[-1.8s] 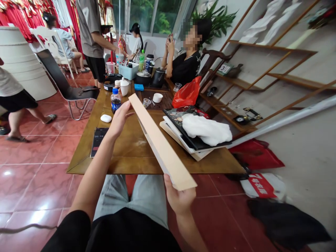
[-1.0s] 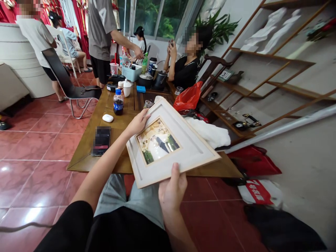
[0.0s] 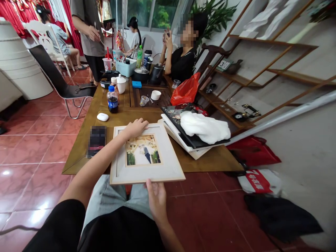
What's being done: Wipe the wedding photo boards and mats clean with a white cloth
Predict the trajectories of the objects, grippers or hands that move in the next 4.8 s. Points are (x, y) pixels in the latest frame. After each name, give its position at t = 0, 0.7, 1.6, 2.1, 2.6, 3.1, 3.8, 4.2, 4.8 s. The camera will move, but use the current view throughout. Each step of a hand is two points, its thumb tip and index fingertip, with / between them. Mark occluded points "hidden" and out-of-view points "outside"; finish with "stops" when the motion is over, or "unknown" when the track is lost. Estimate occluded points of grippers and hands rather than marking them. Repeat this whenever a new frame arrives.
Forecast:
white framed wedding photo: (144, 151) (142, 148) (148, 139) (114, 154) stops
black wedding photo board: (184, 127) (184, 127) (184, 127) (184, 127) (185, 123) (193, 123) (189, 119) (156, 135) (144, 140)
white cloth: (205, 127) (205, 127) (205, 127) (206, 123) (207, 122) (213, 120) (219, 118) (169, 141) (149, 148)
left hand: (148, 128)/(147, 127) (146, 126)/(146, 126) (157, 114)/(157, 112) (166, 103)/(163, 105) (167, 102)/(162, 106) (170, 99)/(165, 104) (164, 84)/(157, 91) (135, 101)/(129, 109) (130, 112)/(125, 119)
right hand: (148, 178)/(147, 179) (144, 173)/(144, 182) (191, 155)/(190, 156) (229, 126)/(221, 133) (229, 131)/(221, 135) (236, 131)/(229, 134) (247, 136)/(243, 137) (198, 157)/(192, 154) (176, 163)/(172, 162)

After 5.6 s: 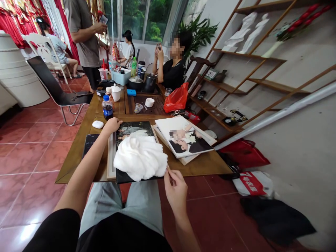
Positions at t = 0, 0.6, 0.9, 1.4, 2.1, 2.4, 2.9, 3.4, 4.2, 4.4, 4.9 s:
white cloth: (140, 156) (142, 157) (139, 156) (149, 161) (136, 168) (146, 164) (149, 162) (144, 162) (138, 159) (149, 152) (143, 152)
left hand: (123, 121)/(120, 125) (128, 130)/(127, 126) (132, 133)/(133, 128) (131, 133)/(133, 128) (131, 134)/(133, 129) (131, 134)/(133, 129) stops
right hand: (165, 171)/(162, 168) (170, 170)/(173, 157) (129, 174)/(131, 147) (148, 178)/(143, 156) (128, 190)/(122, 166) (138, 183)/(135, 161) (139, 178)/(137, 157) (135, 179)/(133, 157) (132, 175)/(126, 154) (138, 161)/(141, 145) (135, 166)/(132, 147)

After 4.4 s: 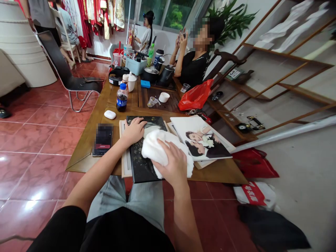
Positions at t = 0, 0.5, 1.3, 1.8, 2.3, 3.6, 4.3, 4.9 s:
white cloth: (164, 150) (157, 149) (157, 130) (159, 132) (169, 158) (155, 156) (168, 158) (147, 162)
right hand: (153, 158)/(157, 141) (148, 163)/(148, 143) (150, 134)/(151, 119) (154, 140)/(151, 125) (165, 175)/(159, 154) (139, 173)/(143, 151) (157, 167)/(161, 149) (139, 182)/(137, 158)

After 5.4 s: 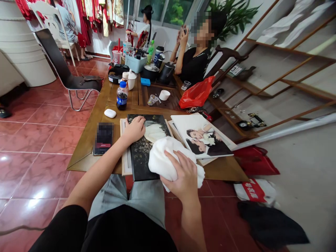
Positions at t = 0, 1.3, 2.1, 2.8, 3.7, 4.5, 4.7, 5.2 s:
white cloth: (171, 160) (157, 154) (165, 149) (170, 157) (168, 162) (150, 159) (163, 156) (158, 154)
right hand: (161, 172)/(164, 153) (147, 170)/(145, 149) (155, 160)/(157, 142) (163, 171)/(162, 152) (160, 178)/(160, 158) (141, 177)/(140, 154) (154, 168)/(156, 149) (148, 167)/(149, 147)

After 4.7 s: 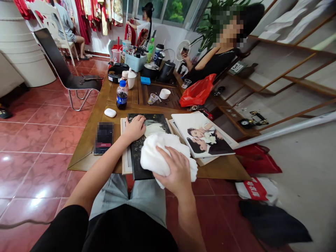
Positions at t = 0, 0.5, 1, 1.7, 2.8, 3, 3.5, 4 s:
white cloth: (164, 155) (159, 154) (166, 152) (160, 134) (158, 128) (160, 133) (169, 155) (148, 157)
right hand: (154, 168)/(157, 148) (149, 167)/(149, 146) (155, 164)/(157, 145) (155, 140)/(155, 126) (154, 135)/(154, 121) (156, 144)/(156, 127) (162, 169)/(160, 150) (138, 178)/(135, 154)

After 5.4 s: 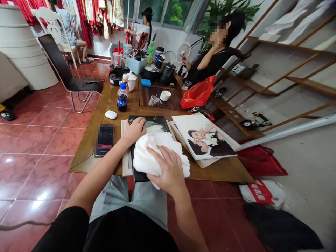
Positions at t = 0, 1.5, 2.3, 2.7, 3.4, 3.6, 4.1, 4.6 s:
white cloth: (158, 155) (163, 144) (159, 127) (165, 143) (149, 157) (156, 159) (163, 159) (151, 154)
right hand: (149, 171)/(147, 149) (156, 157)/(153, 139) (153, 134)/(153, 120) (160, 156)/(156, 139) (141, 178)/(136, 154) (149, 177)/(145, 154) (153, 179)/(150, 156) (142, 171)/(139, 150)

